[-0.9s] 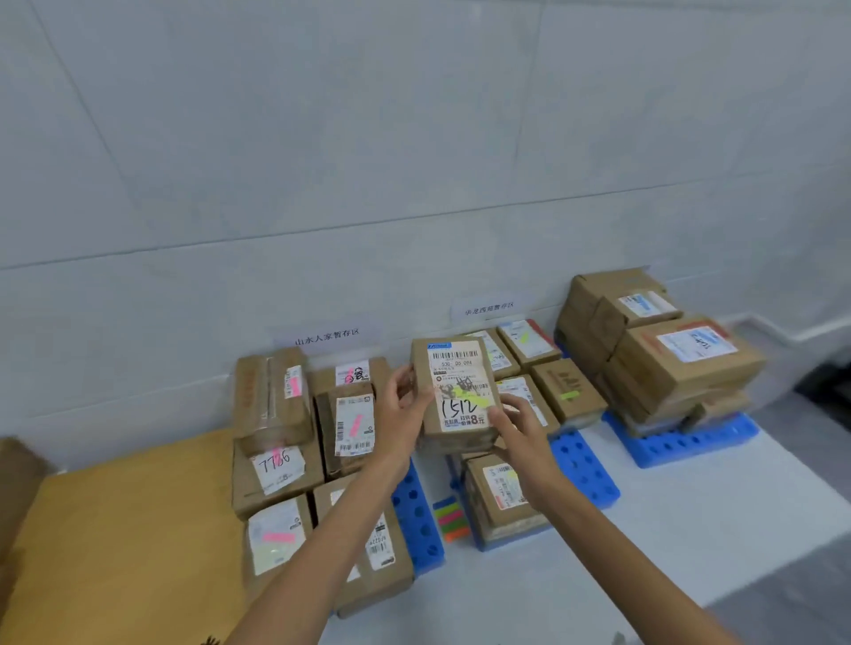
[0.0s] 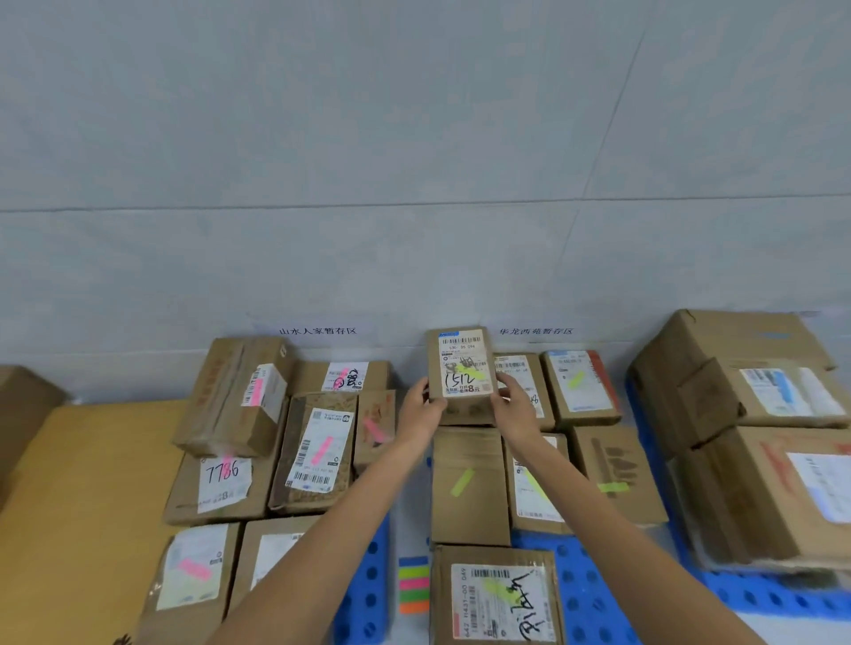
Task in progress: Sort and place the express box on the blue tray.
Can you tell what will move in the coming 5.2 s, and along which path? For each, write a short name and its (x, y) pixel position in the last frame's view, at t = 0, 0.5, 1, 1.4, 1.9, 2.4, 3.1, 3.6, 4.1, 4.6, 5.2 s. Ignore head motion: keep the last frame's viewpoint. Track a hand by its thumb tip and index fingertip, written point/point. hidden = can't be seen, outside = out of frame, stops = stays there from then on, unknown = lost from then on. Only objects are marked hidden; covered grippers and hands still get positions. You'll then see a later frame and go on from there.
small cardboard box marked 1512: (461, 372) (444, 351) stops
flat cardboard box with blue-cornered label: hidden outside outside outside outside (4, 491) (522, 516) (644, 589) (622, 579) (608, 569) (605, 573)
left hand: (445, 401)/(440, 376) (347, 397)/(360, 383) outside outside outside outside (444, 603)/(435, 575) (586, 631)/(577, 595) (513, 637)/(531, 582) (501, 643)/(522, 578) (327, 555)/(329, 504)
right hand: (494, 388)/(495, 370) (426, 395)/(412, 382) (1, 481)/outside outside outside outside/(17, 443) (601, 584)/(604, 530) (740, 643)/(737, 603) (701, 617)/(702, 589) (674, 591)/(679, 563) (455, 526)/(439, 498)

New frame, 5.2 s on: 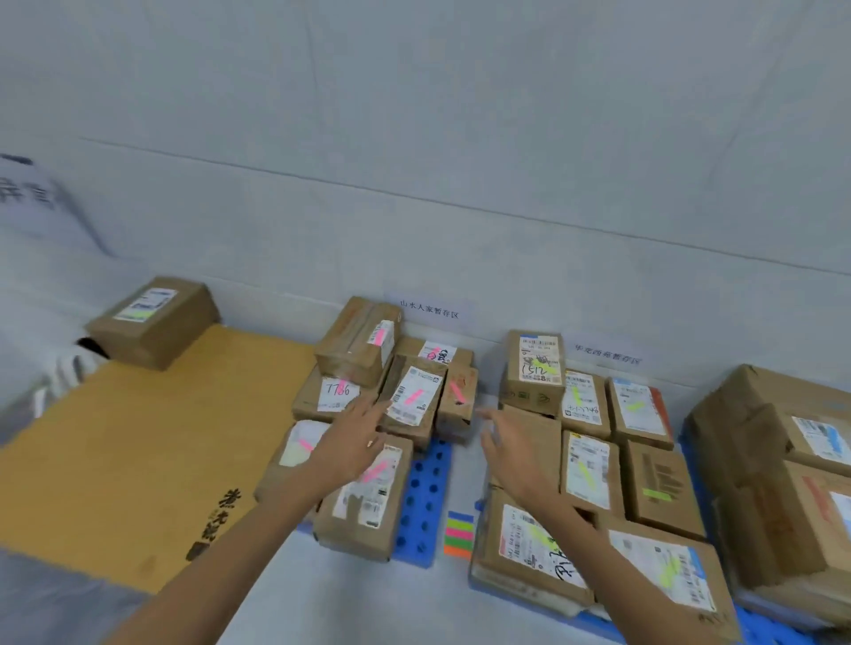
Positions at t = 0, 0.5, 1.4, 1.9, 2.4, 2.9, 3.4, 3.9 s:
cardboard box marked 5082: (153, 321) (153, 321) (135, 332) (148, 332) (135, 350) (124, 414) (276, 332) (493, 432)
left hand: (382, 429)/(389, 397) (81, 376)/(85, 356) (64, 322)/(54, 318) (73, 315)/(63, 322) (62, 336)/(62, 345) (50, 412)/(46, 418) (209, 365)/(195, 354) (465, 435)/(450, 428)
right hand: (482, 427)/(473, 409) (205, 363)/(193, 363) (65, 301)/(85, 290) (96, 319)/(112, 294) (86, 336)/(102, 312) (96, 412)/(109, 377) (280, 379)/(298, 327) (529, 452)/(540, 422)

